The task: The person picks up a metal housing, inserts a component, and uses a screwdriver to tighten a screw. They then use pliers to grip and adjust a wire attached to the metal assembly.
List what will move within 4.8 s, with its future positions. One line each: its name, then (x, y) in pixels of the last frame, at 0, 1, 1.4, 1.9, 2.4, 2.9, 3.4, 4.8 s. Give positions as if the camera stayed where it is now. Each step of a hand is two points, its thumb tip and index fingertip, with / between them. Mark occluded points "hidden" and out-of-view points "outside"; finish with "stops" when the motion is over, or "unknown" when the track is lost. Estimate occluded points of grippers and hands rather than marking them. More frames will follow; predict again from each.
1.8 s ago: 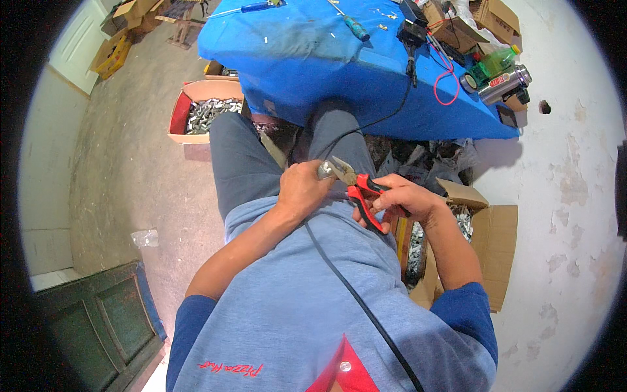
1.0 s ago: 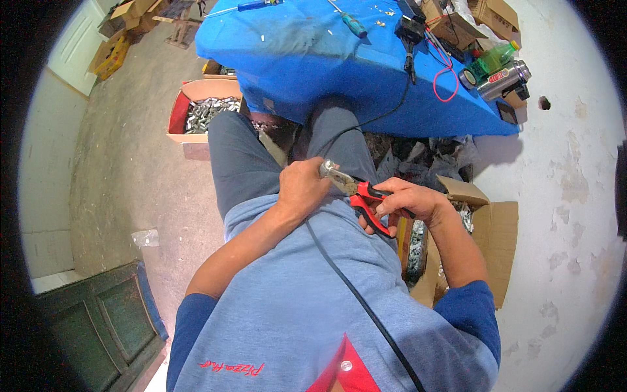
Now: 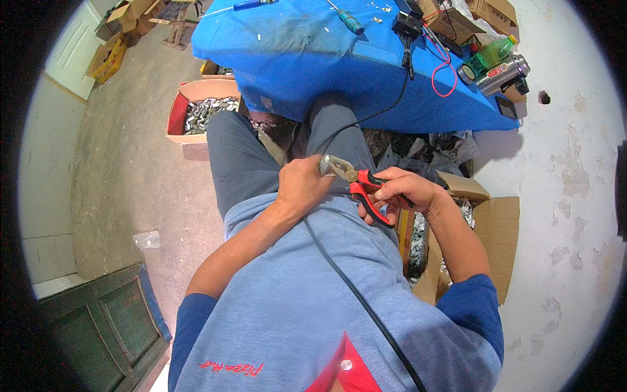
right hand: (380, 196)/(358, 196) (385, 198)/(365, 198) (383, 204)/(364, 203) (383, 206)/(368, 208) (382, 202)/(369, 206) (377, 190)/(362, 189) (376, 208)/(375, 208) (372, 202)/(363, 208)

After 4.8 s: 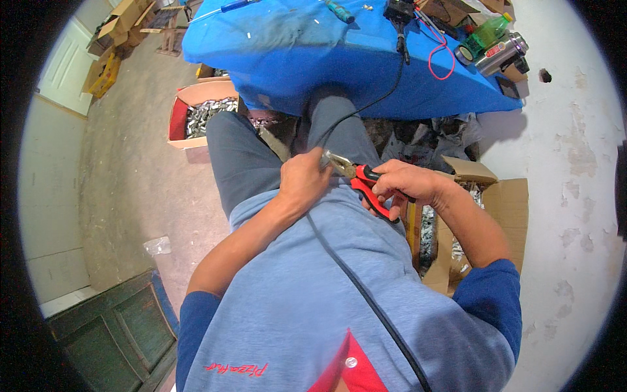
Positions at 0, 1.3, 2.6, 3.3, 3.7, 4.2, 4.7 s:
red and black pliers: (359, 175) (362, 173) (361, 174) (362, 173) (367, 151) (357, 169) (356, 166)
left hand: (329, 166)/(317, 162) (336, 162)/(328, 163) (328, 167)/(325, 161) (333, 168)/(328, 162) (342, 167)/(330, 172) (339, 169)/(337, 170) (337, 171)/(338, 172)
right hand: (375, 192)/(366, 198) (378, 194)/(367, 178) (383, 187)/(366, 192) (382, 185)/(369, 193) (381, 170)/(366, 170) (372, 187)/(368, 171) (374, 185)/(367, 159)

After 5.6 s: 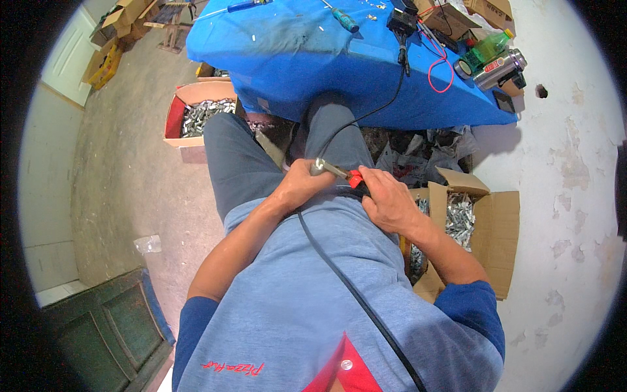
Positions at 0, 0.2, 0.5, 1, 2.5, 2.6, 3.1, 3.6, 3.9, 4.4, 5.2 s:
red and black pliers: (354, 178) (356, 176) (357, 171) (348, 164) (350, 181) (350, 181) (349, 182) (356, 184) (354, 183) (352, 183) (357, 182)
left hand: (334, 175)/(337, 177) (333, 175)/(337, 175) (333, 171)/(325, 178) (324, 164)/(322, 172) (322, 168)/(313, 168) (322, 169)/(313, 169) (321, 167)/(315, 165) (325, 165)/(314, 168) (324, 168)/(316, 167) (320, 172)/(310, 169) (323, 174)/(315, 171)
right hand: (367, 198)/(364, 167) (368, 198)/(367, 166) (364, 189)/(362, 183) (352, 191)/(342, 177) (367, 202)/(353, 198) (367, 202)/(353, 198) (365, 197)/(347, 197) (375, 206)/(361, 203) (373, 205)/(363, 203) (367, 203)/(361, 204) (378, 202)/(366, 202)

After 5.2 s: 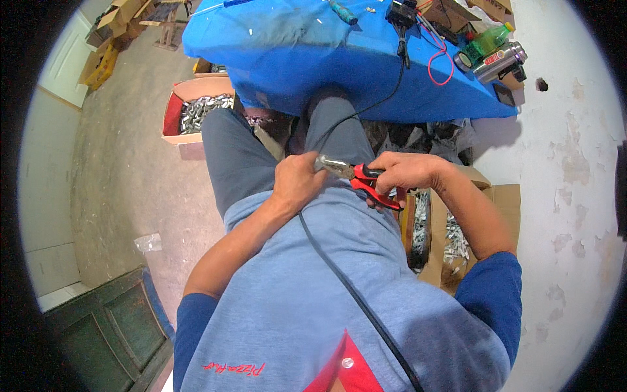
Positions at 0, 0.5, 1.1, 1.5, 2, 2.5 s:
red and black pliers: (359, 175) (349, 175) (348, 164) (347, 163) (347, 166) (355, 176)
left hand: (324, 168)/(315, 164) (323, 165)/(318, 163) (327, 164)/(323, 169) (327, 169)/(328, 168) (326, 169)/(331, 169) (325, 163)/(318, 172)
right hand: (380, 195)/(368, 195) (367, 194)/(357, 193) (365, 182)/(351, 157) (366, 181)/(355, 151) (365, 182)/(353, 155) (372, 197)/(355, 182)

